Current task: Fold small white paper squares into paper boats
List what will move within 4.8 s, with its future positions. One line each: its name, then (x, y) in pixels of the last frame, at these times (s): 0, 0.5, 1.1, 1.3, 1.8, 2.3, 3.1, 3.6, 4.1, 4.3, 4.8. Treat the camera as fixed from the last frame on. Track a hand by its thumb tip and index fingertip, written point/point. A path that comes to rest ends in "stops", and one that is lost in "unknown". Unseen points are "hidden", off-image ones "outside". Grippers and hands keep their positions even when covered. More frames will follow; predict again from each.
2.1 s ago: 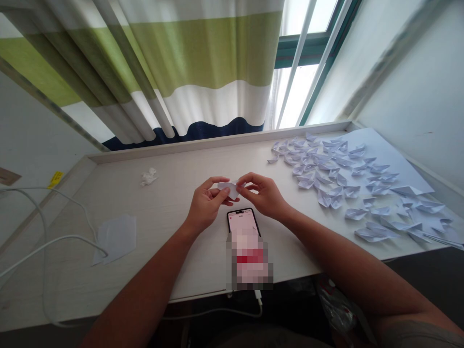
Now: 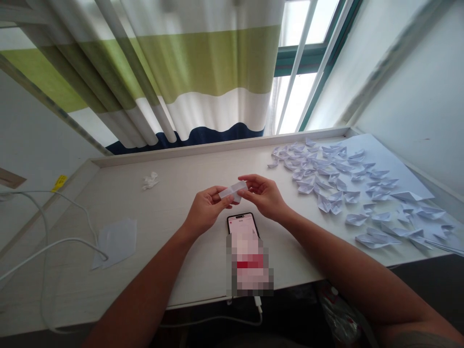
right hand: (236, 192)/(238, 181) (236, 192)/(239, 197) (234, 194)/(236, 198) (237, 190)/(234, 192) (238, 192)/(237, 189) (237, 195)/(236, 192) (236, 193)/(238, 186) (234, 196)/(237, 189) (237, 191)/(236, 189) (237, 190)/(238, 191) (237, 194)/(239, 198)

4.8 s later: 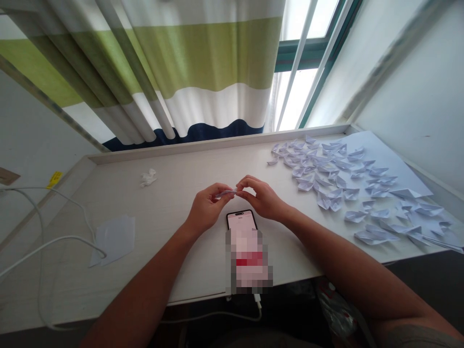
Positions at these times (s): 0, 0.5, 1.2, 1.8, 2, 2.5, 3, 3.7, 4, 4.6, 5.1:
small folded white paper: (229, 192) (230, 187) (230, 189) (227, 189) (229, 191) (233, 177) (231, 178) (232, 185) stops
left hand: (236, 194)/(232, 193) (235, 189)/(230, 190) (236, 191)/(233, 190) (235, 189)/(229, 184) (236, 191)/(230, 185) (230, 189)/(219, 184) (225, 185)/(222, 178) (229, 188)/(225, 187) (229, 186)/(220, 178) (228, 191)/(228, 187) (226, 190)/(227, 188)
right hand: (237, 191)/(238, 195) (236, 191)/(237, 186) (237, 189)/(238, 191) (235, 191)/(237, 192) (235, 191)/(236, 192) (241, 182)/(243, 182) (238, 185)/(241, 183) (236, 192)/(234, 186) (236, 193)/(236, 186) (241, 187)/(239, 181) (238, 189)/(237, 185)

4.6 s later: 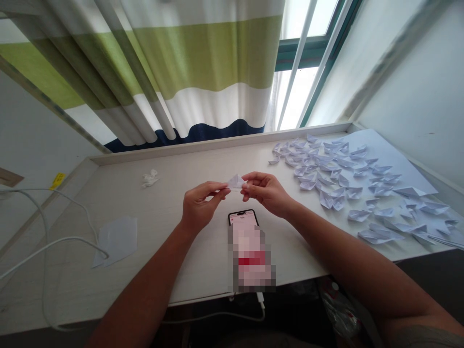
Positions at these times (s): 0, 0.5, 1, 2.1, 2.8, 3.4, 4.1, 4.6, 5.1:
small folded white paper: (235, 183) (235, 182) (237, 187) (239, 192) (231, 188) (235, 197) (236, 191) stops
left hand: (229, 191)/(230, 187) (228, 189)/(229, 188) (231, 193)/(231, 194) (240, 196)/(239, 185) (238, 195)/(231, 184) (242, 201)/(231, 174) (246, 199)/(240, 195) (238, 190)/(237, 191) (241, 195)/(235, 185)
right hand: (242, 186)/(240, 181) (240, 188)/(238, 184) (247, 184)/(244, 189) (240, 193)/(233, 189) (236, 196)/(229, 189) (234, 195)/(236, 197) (236, 190)/(240, 199) (235, 200)/(230, 185) (239, 192)/(240, 196)

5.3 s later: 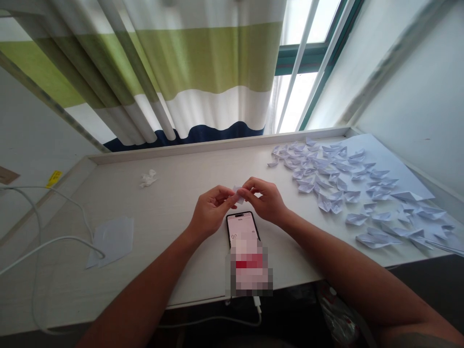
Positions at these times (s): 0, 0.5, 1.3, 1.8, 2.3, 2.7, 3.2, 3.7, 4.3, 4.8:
left hand: (243, 198)/(237, 198) (238, 192)/(230, 192) (237, 192)/(235, 193) (236, 191)/(235, 190) (235, 194)/(231, 188) (235, 195)/(235, 187) (235, 193)/(233, 189) (239, 199)/(236, 197) (235, 192)/(227, 191) (234, 192)/(233, 188)
right hand: (237, 191)/(242, 197) (235, 193)/(236, 193) (234, 191)/(238, 199) (234, 194)/(235, 192) (234, 194)/(237, 192) (234, 194)/(235, 187) (234, 191)/(242, 200) (234, 195)/(238, 202) (232, 197)/(232, 197) (232, 197)/(233, 194)

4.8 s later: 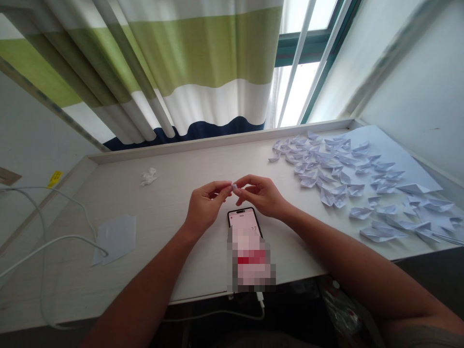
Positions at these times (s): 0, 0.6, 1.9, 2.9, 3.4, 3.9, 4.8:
left hand: (235, 188)/(234, 184) (235, 188)/(232, 187) (236, 187)/(233, 186) (238, 190)/(235, 185) (236, 189)/(235, 183) (240, 197)/(227, 178) (240, 195)/(240, 188)

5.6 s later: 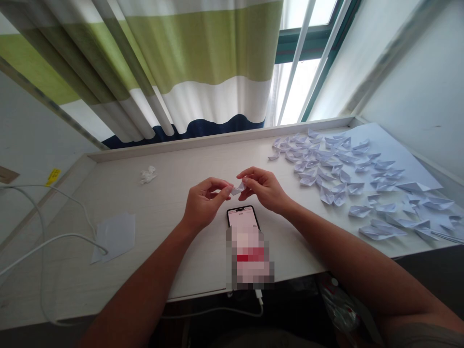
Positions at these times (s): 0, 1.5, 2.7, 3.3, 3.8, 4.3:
left hand: (234, 189)/(232, 188) (234, 194)/(238, 195) (236, 190)/(232, 191) (241, 195)/(237, 188) (239, 195)/(236, 194) (233, 185)/(229, 185)
right hand: (238, 179)/(239, 182) (234, 191)/(233, 185) (237, 190)/(231, 189) (234, 193)/(232, 187) (236, 187)/(233, 181) (235, 188)/(236, 182)

